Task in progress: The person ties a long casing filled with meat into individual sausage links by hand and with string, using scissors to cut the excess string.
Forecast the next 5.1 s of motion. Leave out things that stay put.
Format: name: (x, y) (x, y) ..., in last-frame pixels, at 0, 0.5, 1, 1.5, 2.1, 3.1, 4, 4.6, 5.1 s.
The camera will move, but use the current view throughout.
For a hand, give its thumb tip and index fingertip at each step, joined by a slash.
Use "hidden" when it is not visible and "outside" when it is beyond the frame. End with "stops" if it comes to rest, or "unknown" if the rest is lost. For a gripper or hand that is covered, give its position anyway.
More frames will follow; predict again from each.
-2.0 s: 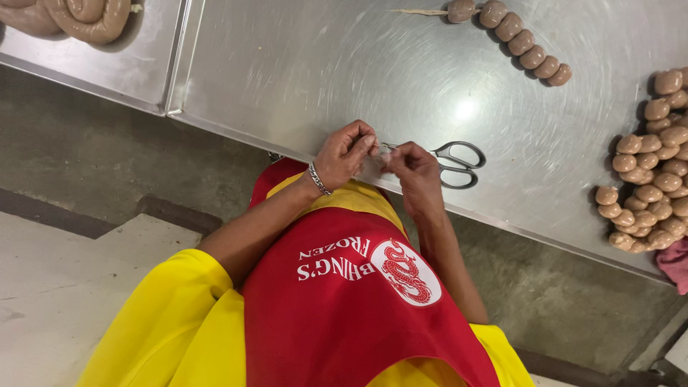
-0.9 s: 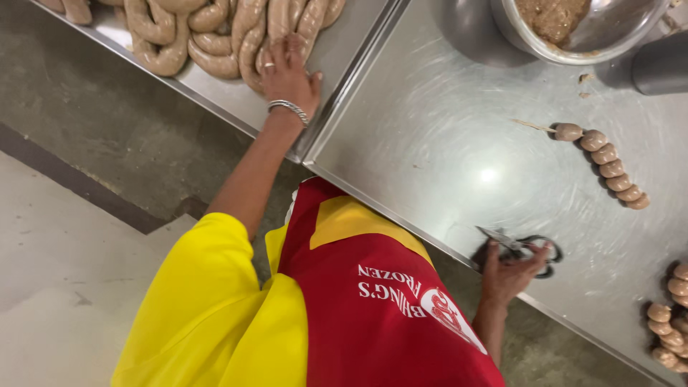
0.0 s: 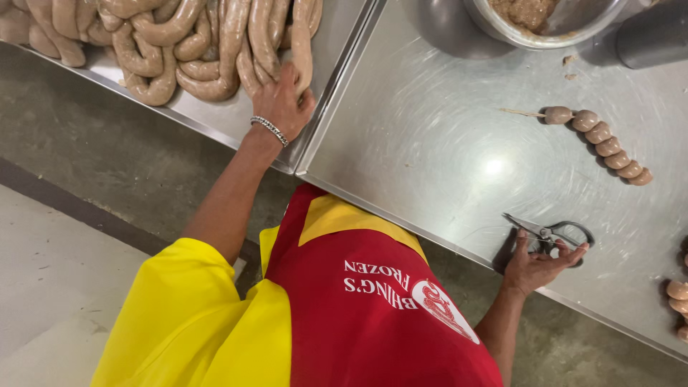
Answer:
long meat-filled sausage casing: (301, 48) (372, 110) (375, 110) (368, 111) (333, 97) (322, 40) (377, 99) (406, 96) (377, 115)
left hand: (306, 91)/(295, 73) (402, 149)/(400, 130) (342, 23)/(326, 2) (385, 39)/(377, 16) (275, 151)/(290, 100) (460, 105)/(463, 44) (342, 10)/outside (399, 70)/(379, 47) (366, 133)/(343, 110)
right hand: (519, 234)/(585, 248) (518, 228)/(583, 243) (519, 232)/(584, 244) (518, 224)/(583, 233) (517, 231)/(578, 243) (519, 228)/(584, 241) (519, 228)/(582, 240) (521, 232)/(577, 244) (524, 236)/(583, 250)

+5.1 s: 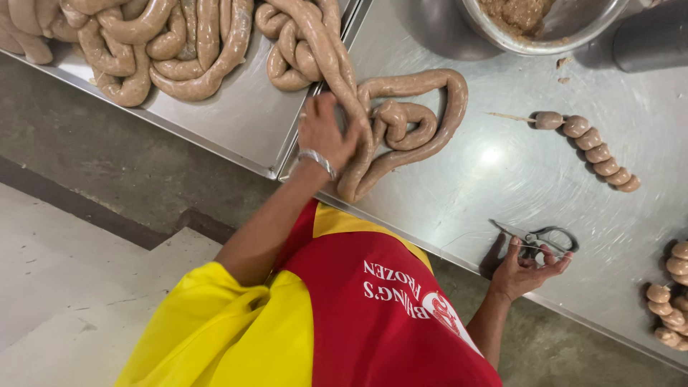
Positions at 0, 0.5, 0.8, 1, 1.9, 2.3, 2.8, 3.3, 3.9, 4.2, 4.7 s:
long meat-filled sausage casing: (371, 113) (382, 116) (392, 114) (406, 111) (363, 105) (364, 94) (402, 105) (382, 93) (357, 90) (380, 97) (374, 89)
thin white string: (531, 246) (525, 249) (527, 249) (526, 250) (527, 248) (523, 243) (518, 251) (522, 247) (516, 250) (511, 254) (523, 247)
left hand: (360, 131)/(337, 107) (360, 6)/(363, 18) unknown
right hand: (515, 239)/(572, 254) (510, 242)/(567, 255) (510, 240)/(568, 255) (511, 241)/(571, 258) (509, 240)/(565, 258) (508, 239)/(562, 251) (503, 241)/(560, 262) (508, 239)/(566, 258) (503, 242)/(561, 261) (497, 246)/(555, 265) (511, 247)/(566, 264)

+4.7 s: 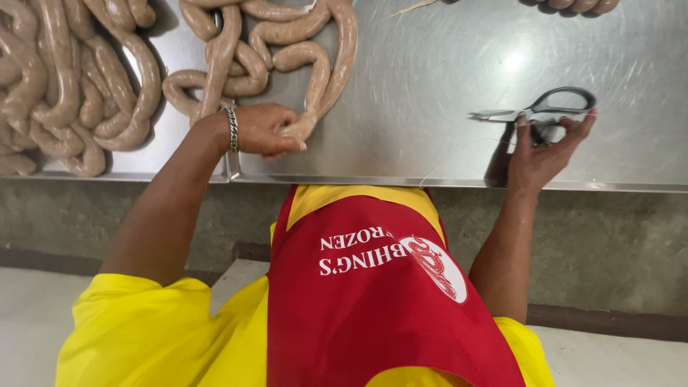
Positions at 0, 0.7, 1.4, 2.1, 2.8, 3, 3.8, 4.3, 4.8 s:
long meat-filled sausage casing: (269, 65) (215, 88) (291, 119) (319, 85) (321, 83) (313, 83) (285, 63) (302, 44) (315, 55)
thin white string: (532, 123) (599, 174) (589, 153) (565, 150) (543, 148) (543, 141) (592, 89) (592, 103) (580, 133)
left hand: (298, 152)/(287, 145) (229, 80)/(240, 47) (343, 74)/(329, 20) (300, 74)/(266, 48) (272, 112)/(258, 98) (277, 147)/(264, 140) (425, 152)/(417, 104) (343, 142)/(325, 119) (408, 123)/(398, 82)
right hand: (520, 130)/(589, 114) (590, 166)/(648, 175) (574, 142)/(637, 141) (541, 140)/(606, 124) (523, 140)/(590, 128) (523, 134)/(600, 121) (551, 105)/(640, 84) (560, 100)/(648, 94) (560, 123)/(628, 127)

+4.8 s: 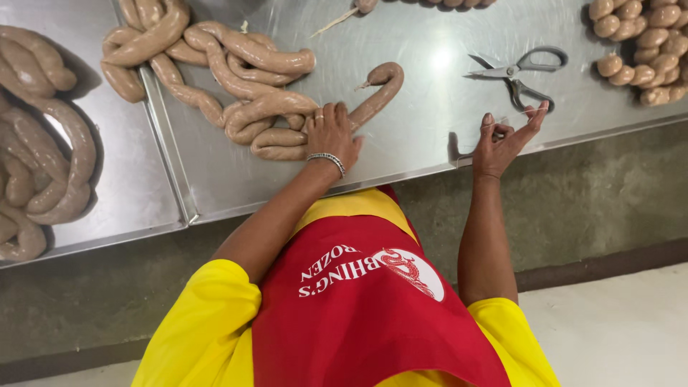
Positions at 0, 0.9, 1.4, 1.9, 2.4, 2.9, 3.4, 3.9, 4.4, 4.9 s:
long meat-filled sausage casing: (258, 97) (268, 104) (260, 115) (236, 131) (228, 129) (229, 128) (239, 125) (275, 107) (279, 104) (254, 120)
thin white string: (507, 118) (510, 126) (417, 144) (327, 161) (324, 165) (338, 165) (359, 164) (397, 162) (417, 167) (384, 156)
left hand: (359, 141)/(341, 106) (347, 177)/(321, 147) (339, 182)/(331, 162) (317, 195)/(294, 176) (334, 179)/(316, 156) (341, 191)/(316, 176) (357, 170)/(355, 153) (392, 169)/(391, 161) (401, 162)/(405, 161) (342, 135)/(363, 157)
right hand: (489, 113)/(544, 105) (483, 123)/(541, 112) (375, 177)/(368, 133) (343, 165)/(342, 157) (344, 160)/(346, 157) (344, 162)/(346, 159) (363, 158)/(363, 154) (403, 163)/(405, 159) (410, 169)/(420, 144) (397, 160)/(400, 158)

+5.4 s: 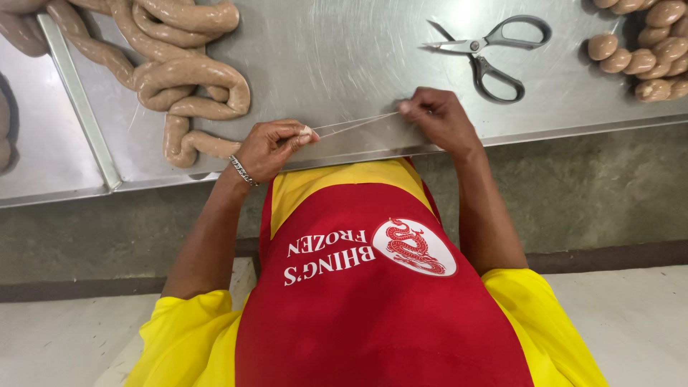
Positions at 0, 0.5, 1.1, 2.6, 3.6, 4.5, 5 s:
long meat-filled sausage casing: (185, 77) (201, 63) (198, 63) (171, 84) (181, 76) (188, 74) (194, 68)
thin white string: (357, 123) (384, 110) (376, 106) (316, 112) (330, 120) (352, 108) (363, 111)
left hand: (310, 139)/(317, 139) (318, 97)/(331, 110) (329, 96)/(343, 103) (336, 120)/(339, 86) (332, 131)/(334, 63) (347, 127)/(347, 117) (342, 106)/(347, 115)
right hand: (398, 108)/(408, 121) (590, 97)/(587, 122) (512, 125)/(501, 124) (305, 95)/(312, 99) (337, 128)/(337, 117) (362, 115)/(363, 117) (382, 110)/(377, 109)

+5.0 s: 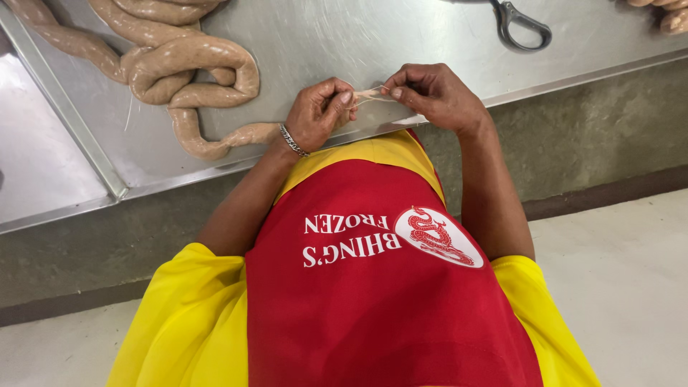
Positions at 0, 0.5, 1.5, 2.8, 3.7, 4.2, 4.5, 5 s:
long meat-filled sausage casing: (189, 62) (192, 69) (172, 74) (156, 60) (154, 55) (162, 58) (169, 63) (166, 66)
thin white string: (372, 97) (377, 102) (356, 102) hidden (373, 87) (370, 70) (370, 70) hidden
black-handled scissors: (512, 15) (512, 15) (512, 15) (512, 15) (512, 15) (512, 15) outside outside
left hand: (349, 93)/(355, 102) (333, 78)/(338, 84) (321, 77)/(328, 89) (333, 87)/(340, 87) (306, 82)/(316, 87) (310, 124)/(292, 107) (316, 123)/(291, 129) (302, 142)/(271, 113)
right hand: (393, 95)/(386, 94) (414, 110)/(407, 98) (421, 131)/(426, 138) (338, 142)/(345, 137) (441, 100)/(440, 104) (493, 50)/(524, 5) (490, 26)/outside (327, 113)/(308, 94)

